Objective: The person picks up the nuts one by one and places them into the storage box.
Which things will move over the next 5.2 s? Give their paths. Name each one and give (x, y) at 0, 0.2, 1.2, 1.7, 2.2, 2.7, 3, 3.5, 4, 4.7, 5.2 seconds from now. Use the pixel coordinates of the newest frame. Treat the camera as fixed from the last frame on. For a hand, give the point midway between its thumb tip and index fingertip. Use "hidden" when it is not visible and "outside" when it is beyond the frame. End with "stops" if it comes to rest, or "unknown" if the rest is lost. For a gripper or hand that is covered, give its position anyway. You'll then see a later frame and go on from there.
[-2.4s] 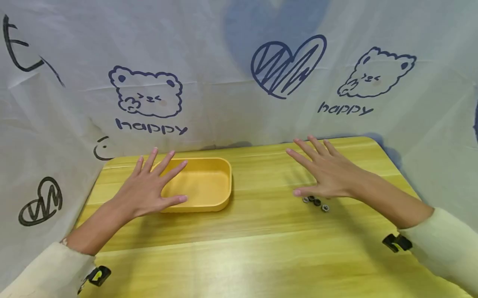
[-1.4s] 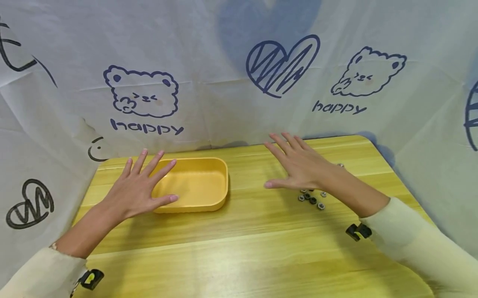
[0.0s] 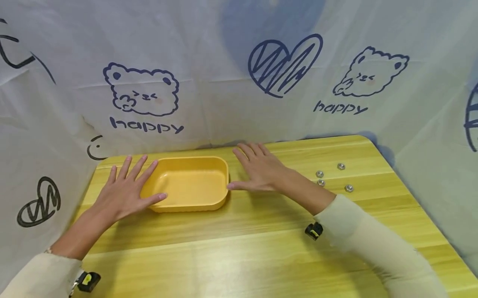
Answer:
yellow plastic storage box: (187, 184) (187, 184) (187, 184) (187, 184) (187, 185) (187, 183) (186, 184) (190, 186) (196, 188) (208, 189) (217, 190)
left hand: (164, 176) (163, 177) (155, 176) (153, 178) (151, 178) (148, 181) (148, 183) (149, 187) (156, 188) (168, 192) (176, 194)
right hand: (230, 165) (229, 166) (222, 174) (223, 177) (225, 177) (226, 175) (226, 175) (229, 176) (237, 179) (247, 179) (255, 180)

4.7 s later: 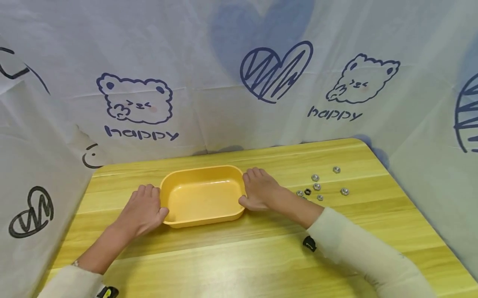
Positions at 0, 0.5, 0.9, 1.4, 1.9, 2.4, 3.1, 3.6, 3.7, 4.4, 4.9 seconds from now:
yellow plastic storage box: (203, 196) (212, 197) (220, 198) (227, 197) (233, 197) stops
left hand: (163, 199) (171, 201) (177, 203) (185, 202) (191, 202) stops
right hand: (243, 185) (250, 186) (257, 187) (265, 186) (270, 186) (271, 186) (271, 184) (273, 178) (274, 176) (290, 172) (300, 167)

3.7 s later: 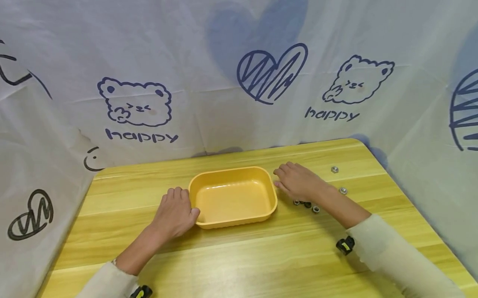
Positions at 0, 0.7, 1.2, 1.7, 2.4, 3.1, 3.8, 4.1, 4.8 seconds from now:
right hand: (272, 176) (288, 172) (298, 167) (306, 164) (317, 163) (324, 165) (326, 168) stops

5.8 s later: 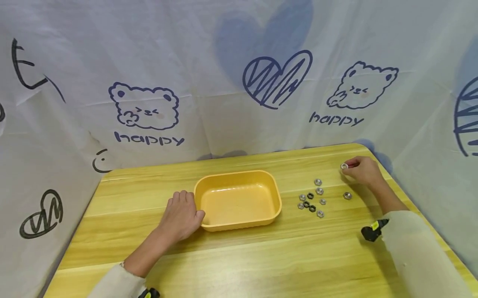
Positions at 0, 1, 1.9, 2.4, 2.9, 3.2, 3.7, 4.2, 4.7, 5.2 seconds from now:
silver hex nut: (344, 166) (330, 163) (311, 160) (299, 160) (287, 165) (277, 168) (262, 174) (250, 177) (239, 181) (229, 186)
right hand: (337, 167) (323, 164) (306, 160) (294, 161) (283, 166) (274, 169) (259, 175) (248, 177) (237, 182) (228, 186)

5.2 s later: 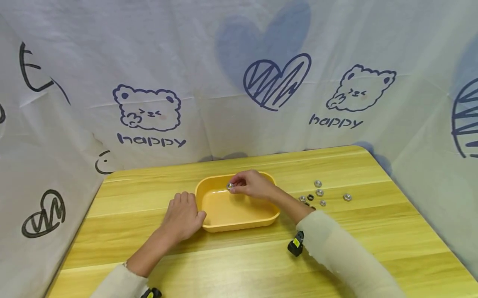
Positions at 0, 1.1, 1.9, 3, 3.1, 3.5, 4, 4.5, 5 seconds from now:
silver hex nut: (230, 186) (224, 196) stops
right hand: (229, 186) (224, 197) (226, 195) (253, 170) (257, 167) (270, 162) (287, 164) (299, 166) (307, 171)

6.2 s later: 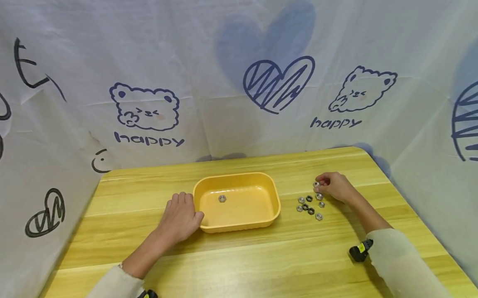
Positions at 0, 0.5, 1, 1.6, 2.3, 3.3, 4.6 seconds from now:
silver hex nut: (317, 185) (317, 184) (316, 184) (317, 183) (316, 180) (309, 177) (291, 174)
right hand: (309, 182) (309, 183) (309, 183) (309, 182) (308, 180) (303, 177) (286, 174)

